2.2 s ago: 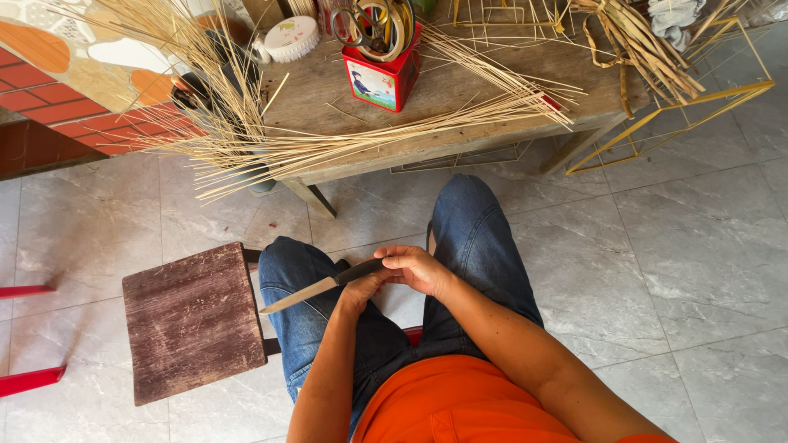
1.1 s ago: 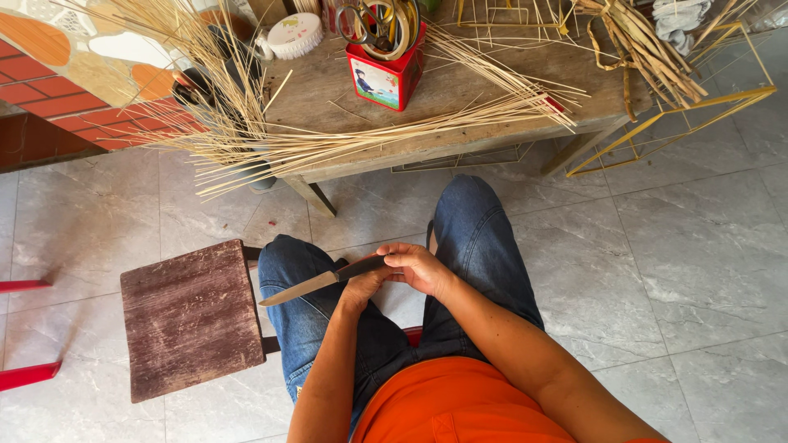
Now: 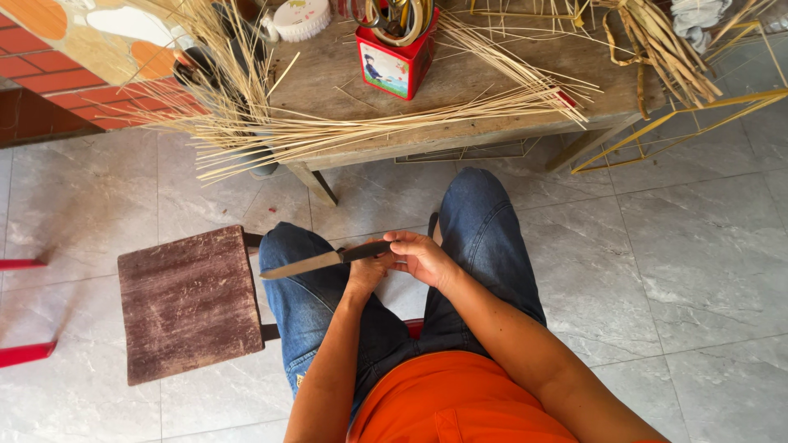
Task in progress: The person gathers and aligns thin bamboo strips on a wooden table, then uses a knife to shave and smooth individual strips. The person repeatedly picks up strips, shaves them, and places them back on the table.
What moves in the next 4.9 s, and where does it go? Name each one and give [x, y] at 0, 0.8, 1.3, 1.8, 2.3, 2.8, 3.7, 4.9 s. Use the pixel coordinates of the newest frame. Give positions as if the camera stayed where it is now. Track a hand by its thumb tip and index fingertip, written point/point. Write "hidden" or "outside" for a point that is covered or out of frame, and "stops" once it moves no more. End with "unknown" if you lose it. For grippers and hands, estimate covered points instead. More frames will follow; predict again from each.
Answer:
black-handled knife: [336, 257] [336, 229] [358, 209] [415, 209] [412, 203] [415, 212] [423, 207] [460, 199]
thin bamboo strip: hidden hidden hidden hidden [347, 124] [358, 158] [384, 237] [387, 282]
left hand: [397, 249]/[390, 249] [362, 242]/[361, 232] [378, 238]/[367, 223] [332, 136]/[334, 129] [339, 118]/[339, 121] [384, 120]/[384, 108] [382, 256]/[382, 251] [377, 301]/[387, 292]
right hand: [395, 243]/[387, 237] [395, 231]/[390, 222] [369, 249]/[365, 213] [409, 203]/[402, 193] [407, 195]/[397, 188] [410, 201]/[401, 196] [407, 196]/[402, 197] [436, 194]/[434, 190]

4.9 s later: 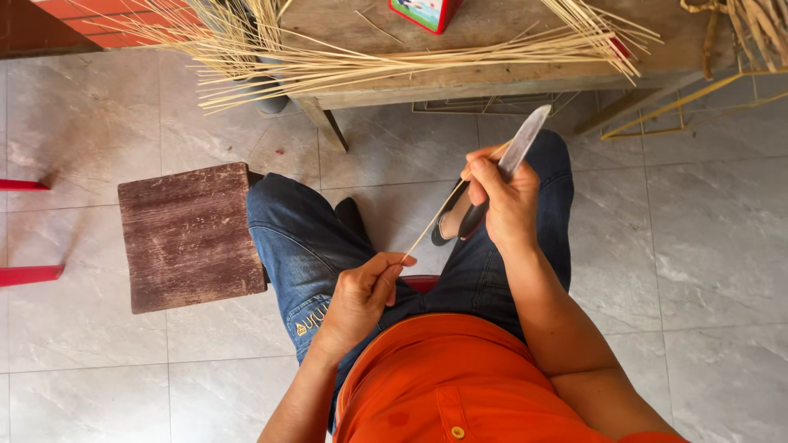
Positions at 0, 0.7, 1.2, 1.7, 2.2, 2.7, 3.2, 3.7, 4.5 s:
black-handled knife: [502, 172] [486, 221] [445, 244] [511, 204] [427, 258] [491, 218] [507, 202] [453, 235] [442, 247]
thin bamboo strip: [412, 250] [406, 230] [412, 245] [403, 256] [412, 231] [409, 245] [385, 220] [409, 238] [411, 232]
left hand: [400, 268]/[411, 261] [394, 254]/[405, 248] [389, 275]/[401, 268] [371, 289]/[382, 284] [389, 260]/[401, 252] [378, 274]/[390, 271] [358, 260]/[372, 255] [384, 265]/[397, 263] [387, 261]/[397, 255]
right hand: [478, 163]/[476, 160] [487, 207]/[457, 188] [436, 236]/[421, 224] [507, 175]/[488, 170] [423, 251]/[400, 227] [484, 195]/[465, 191] [504, 181]/[483, 159] [443, 219]/[429, 221] [440, 241]/[421, 214]

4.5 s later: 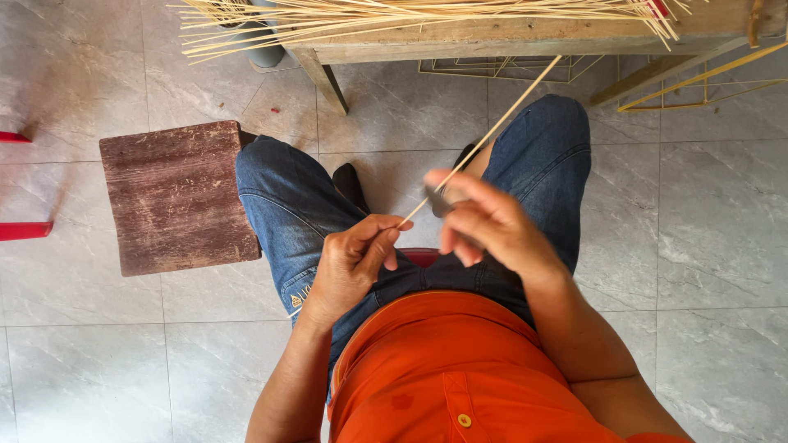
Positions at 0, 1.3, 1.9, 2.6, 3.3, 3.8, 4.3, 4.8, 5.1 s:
black-handled knife: [458, 219] [449, 240] [619, 209] [525, 200] [466, 234] [566, 179] [511, 225] [501, 212] [475, 209]
thin bamboo strip: [425, 201] [450, 207] [466, 226] [485, 174] [490, 173] [496, 174] [454, 179] [515, 132] [528, 108]
left hand: [397, 232]/[408, 226] [411, 250]/[419, 243] [386, 272]/[397, 265] [403, 233]/[410, 232] [422, 236]/[429, 231] [380, 259]/[388, 256] [390, 251]/[401, 244] [381, 246]/[388, 240] [383, 239]/[390, 236]
right hand: [456, 213]/[436, 179] [448, 234]/[427, 215] [634, 166]/[620, 142] [522, 161]/[502, 153] [456, 221]/[436, 201] [567, 138]/[554, 123] [497, 202]/[478, 169] [489, 181]/[474, 164] [468, 197]/[452, 174]

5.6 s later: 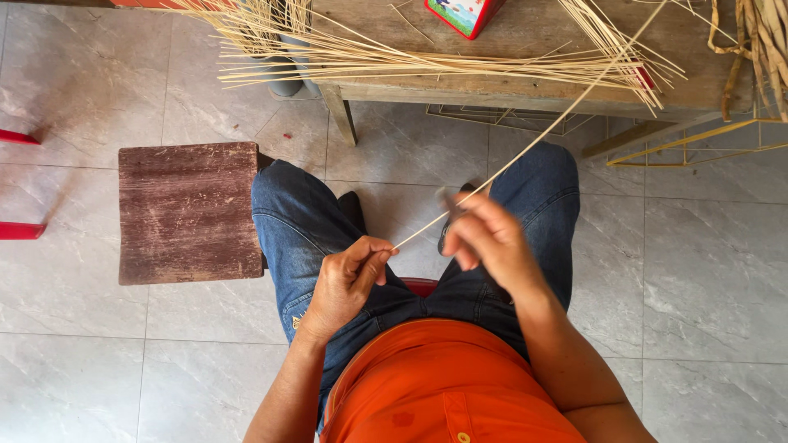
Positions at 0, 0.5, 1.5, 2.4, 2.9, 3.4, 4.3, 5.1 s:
black-handled knife: [468, 234] [454, 233] [516, 202] [437, 251] [505, 219] [534, 213] [479, 235] [479, 238]
thin bamboo strip: [539, 138] [526, 128] [539, 141] [466, 155] [522, 164] [562, 156] [534, 160] [454, 217]
left hand: [388, 253]/[393, 252] [394, 242]/[400, 240] [382, 249]/[391, 250] [404, 248]/[416, 259] [378, 268]/[384, 269] [385, 283]/[397, 283] [381, 270]/[387, 264] [403, 269]/[411, 268]
right hand: [460, 222]/[445, 211] [448, 220]/[433, 204] [509, 180]/[499, 156] [430, 243]/[417, 229] [498, 192]/[487, 186] [538, 181]/[528, 170] [472, 208]/[460, 206] [470, 207]/[459, 206]

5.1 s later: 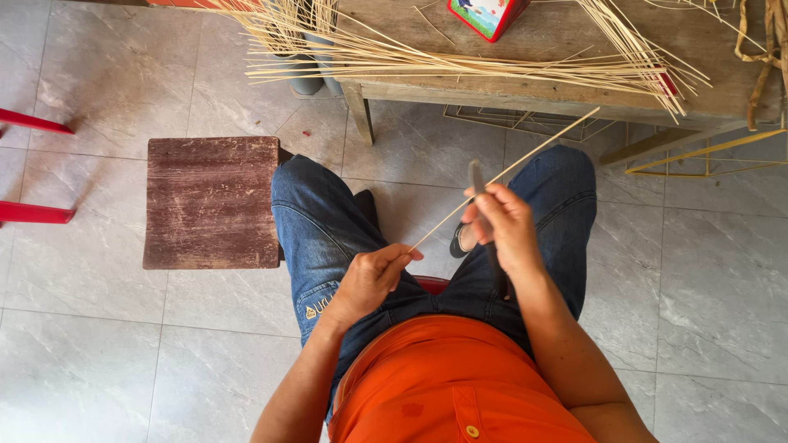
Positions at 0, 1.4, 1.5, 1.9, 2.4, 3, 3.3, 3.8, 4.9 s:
black-handled knife: [488, 228] [434, 259] [434, 259] [445, 253] [465, 240] [546, 201] [455, 243] [556, 203] [464, 224]
thin bamboo strip: [462, 206] [418, 237] [419, 237] [425, 237] [436, 227] [407, 235] [417, 224] [443, 220] [425, 254]
left hand: [410, 258]/[419, 257] [421, 238]/[439, 250] [421, 238]/[440, 247] [416, 237]/[439, 243] [417, 245]/[431, 254] [376, 259]/[386, 267] [399, 245]/[410, 249] [385, 259]/[396, 263] [439, 239]/[444, 213]
right hand: [479, 196]/[467, 195] [423, 250]/[408, 250] [425, 250]/[408, 248] [432, 240]/[422, 246] [455, 217]/[441, 214] [551, 163]/[540, 155] [448, 229]/[433, 207] [561, 167]/[554, 157] [457, 210]/[444, 200]

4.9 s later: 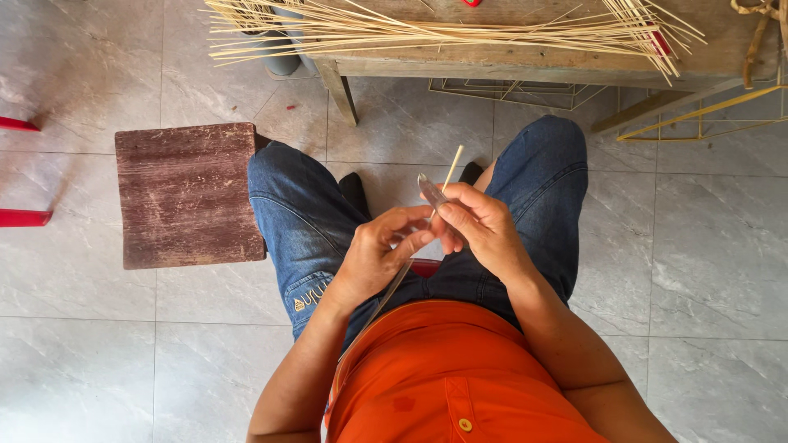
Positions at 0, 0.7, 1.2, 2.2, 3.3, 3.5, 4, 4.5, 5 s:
black-handled knife: [453, 219] [484, 219] [477, 224] [476, 228] [470, 225] stops
thin bamboo strip: [412, 252] [194, 172] [204, 177] [222, 162] [258, 184] stops
thin bamboo strip: hidden hidden hidden hidden hidden hidden [438, 41] [460, 23] [485, 8]
left hand: [428, 235]/[432, 208] [197, 187]/[202, 176] [232, 195]/[199, 188] [224, 169]/[217, 172] [358, 80]/[356, 77] [413, 60]/[415, 55] [427, 45]/[427, 46] [450, 21]/[445, 21] [463, 15]/[465, 8]
right hand: [445, 205]/[432, 195] [481, 180]/[468, 177] [468, 186]/[459, 183] [465, 194]/[455, 192] [460, 191]/[450, 188] stops

